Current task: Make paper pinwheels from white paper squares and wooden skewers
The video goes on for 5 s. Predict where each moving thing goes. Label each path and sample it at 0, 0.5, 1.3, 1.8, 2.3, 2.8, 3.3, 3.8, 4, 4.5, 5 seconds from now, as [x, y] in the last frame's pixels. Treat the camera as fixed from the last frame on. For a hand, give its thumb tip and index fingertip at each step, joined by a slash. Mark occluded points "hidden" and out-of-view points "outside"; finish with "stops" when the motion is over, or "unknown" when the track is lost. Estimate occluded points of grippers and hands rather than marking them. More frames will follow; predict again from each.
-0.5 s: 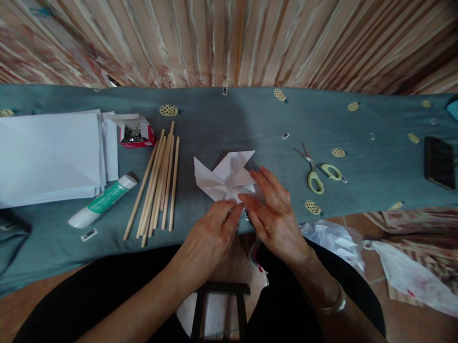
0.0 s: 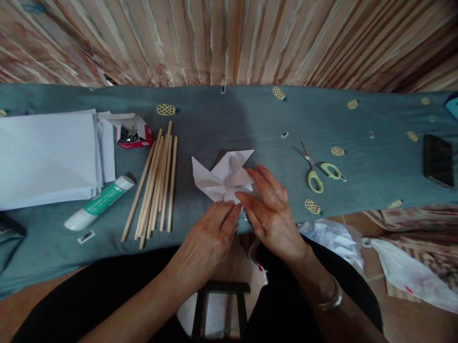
left hand: [233, 224]/[242, 208] [233, 224]/[242, 209] [234, 223]/[244, 210] [232, 224]/[243, 212] [207, 200]/[216, 184] [188, 177]/[196, 159] [190, 168]/[198, 149] [193, 167]/[199, 149] [188, 166]/[193, 146] [144, 163]/[149, 143] [157, 177]/[165, 162]
right hand: [247, 205]/[236, 199] [246, 203]/[232, 198] [242, 202]/[223, 191] [240, 200]/[222, 190] [243, 198]/[226, 190] [241, 201]/[226, 191] [249, 198]/[229, 185] [252, 191]/[235, 185] [263, 181]/[251, 172] [275, 175]/[272, 160] [257, 193]/[238, 176]

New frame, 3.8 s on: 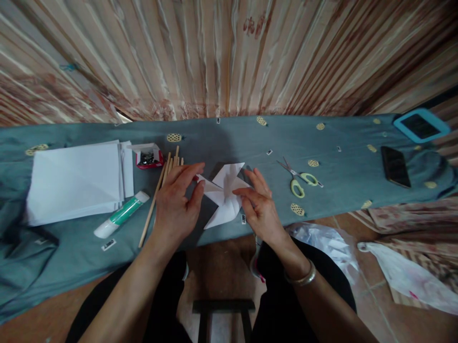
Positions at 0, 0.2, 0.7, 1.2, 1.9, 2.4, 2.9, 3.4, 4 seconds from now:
left hand: [201, 181]/[204, 167] [197, 180]/[200, 165] [165, 179]/[168, 165] [174, 189]/[179, 178] [195, 194]/[198, 182] [200, 197]/[204, 185] [204, 203]/[210, 190] [214, 199]/[220, 188] [226, 200]/[229, 199]
right hand: [246, 198]/[232, 194] [254, 189]/[244, 183] [264, 184]/[260, 173] [250, 199]/[234, 186] [241, 201]/[225, 193] [241, 202]/[225, 194] [240, 201]/[225, 194] [242, 200]/[226, 195] [249, 199]/[235, 194]

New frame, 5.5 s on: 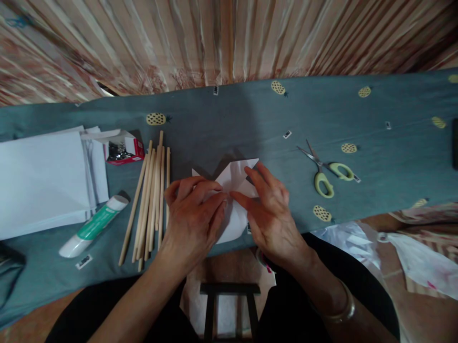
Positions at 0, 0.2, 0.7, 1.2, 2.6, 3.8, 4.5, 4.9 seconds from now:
left hand: [225, 202]/[230, 199] [222, 201]/[228, 198] [217, 198]/[224, 199] [223, 206]/[229, 201] [229, 208]/[233, 210] [222, 202]/[226, 199] [229, 207]/[235, 205] [230, 207]/[235, 208]
right hand: [249, 206]/[231, 197] [245, 205]/[228, 197] [238, 205]/[226, 198] [251, 211]/[231, 199] [246, 208]/[234, 205] [243, 210]/[230, 205] [252, 209]/[238, 205] [245, 209]/[236, 206]

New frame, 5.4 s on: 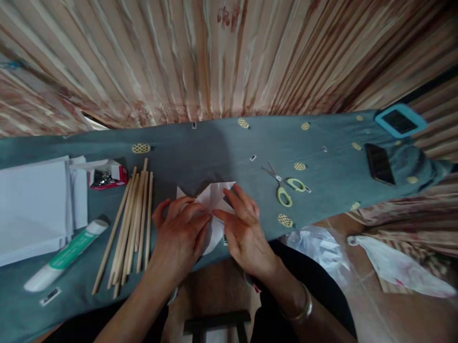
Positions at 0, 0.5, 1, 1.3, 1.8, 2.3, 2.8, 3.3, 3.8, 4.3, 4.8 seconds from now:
left hand: [206, 222]/[213, 219] [203, 224]/[209, 215] [204, 225]/[211, 219] [202, 223]/[207, 215] [204, 224]/[210, 222] [204, 223]/[210, 224] [201, 224]/[209, 215] [164, 250]/[135, 203] [131, 260]/[73, 213] [136, 257]/[96, 208] [140, 256]/[103, 206]
right hand: [226, 223]/[212, 215] [218, 225]/[212, 216] [222, 224]/[210, 217] [232, 220]/[214, 211] [222, 227]/[208, 219] [224, 225]/[207, 218] [235, 209]/[230, 203] [140, 197]/[139, 191] [95, 178]/[101, 184] [99, 180]/[99, 185] [99, 178]/[95, 184]

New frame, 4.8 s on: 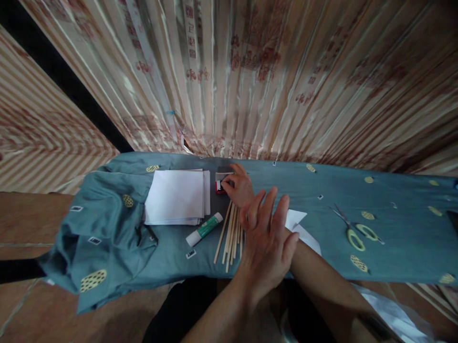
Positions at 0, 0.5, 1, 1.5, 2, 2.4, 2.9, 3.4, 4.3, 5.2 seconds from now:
white paper pinwheel: [293, 229] [293, 229] [293, 229] [293, 229] [293, 229] [293, 229] [314, 233] [319, 233] stops
small metal thumbtack: hidden hidden hidden [308, 217] [316, 233] [322, 236] [315, 239] [327, 239] [315, 242] [315, 242]
wooden skewer: [246, 220] [246, 220] [246, 220] [246, 220] [246, 220] [246, 220] [256, 221] [261, 223] stops
left hand: [295, 232]/[286, 198] [284, 222]/[270, 190] [288, 210]/[278, 206] [319, 219]/[303, 220] [325, 234]/[314, 232] [281, 223]/[267, 214] [290, 235]/[272, 220] [310, 238]/[297, 230] [320, 244]/[311, 239] [317, 244]/[309, 239]
right hand: [224, 183]/[222, 186] [245, 176]/[245, 180] [287, 204]/[282, 206] [308, 218]/[304, 217] [318, 234]/[314, 231] [324, 239]/[322, 237] [317, 242]/[315, 239] [330, 240]/[325, 239] [322, 245]/[316, 242] [320, 246]/[316, 244]

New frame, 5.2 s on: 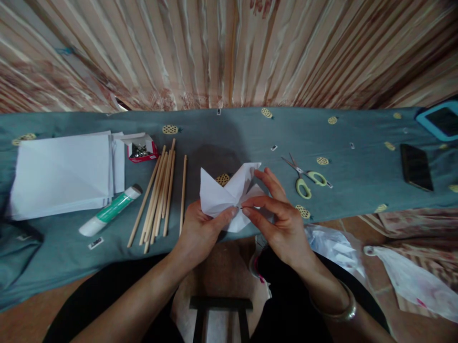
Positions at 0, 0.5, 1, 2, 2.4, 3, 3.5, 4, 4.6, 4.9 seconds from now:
left hand: [239, 209]/[236, 204] [239, 210]/[237, 201] [240, 209]/[236, 200] [239, 210]/[235, 200] [234, 203]/[228, 197] [241, 211]/[236, 201] [242, 209]/[236, 201] [240, 209]/[233, 203] stops
right hand: [246, 209]/[241, 209] [245, 209]/[242, 208] [245, 210]/[242, 210] [243, 211]/[241, 210] [261, 198]/[262, 186] [246, 209]/[242, 203] [244, 210]/[244, 206] [242, 213]/[243, 204] [243, 211]/[242, 207] [243, 212]/[243, 208]

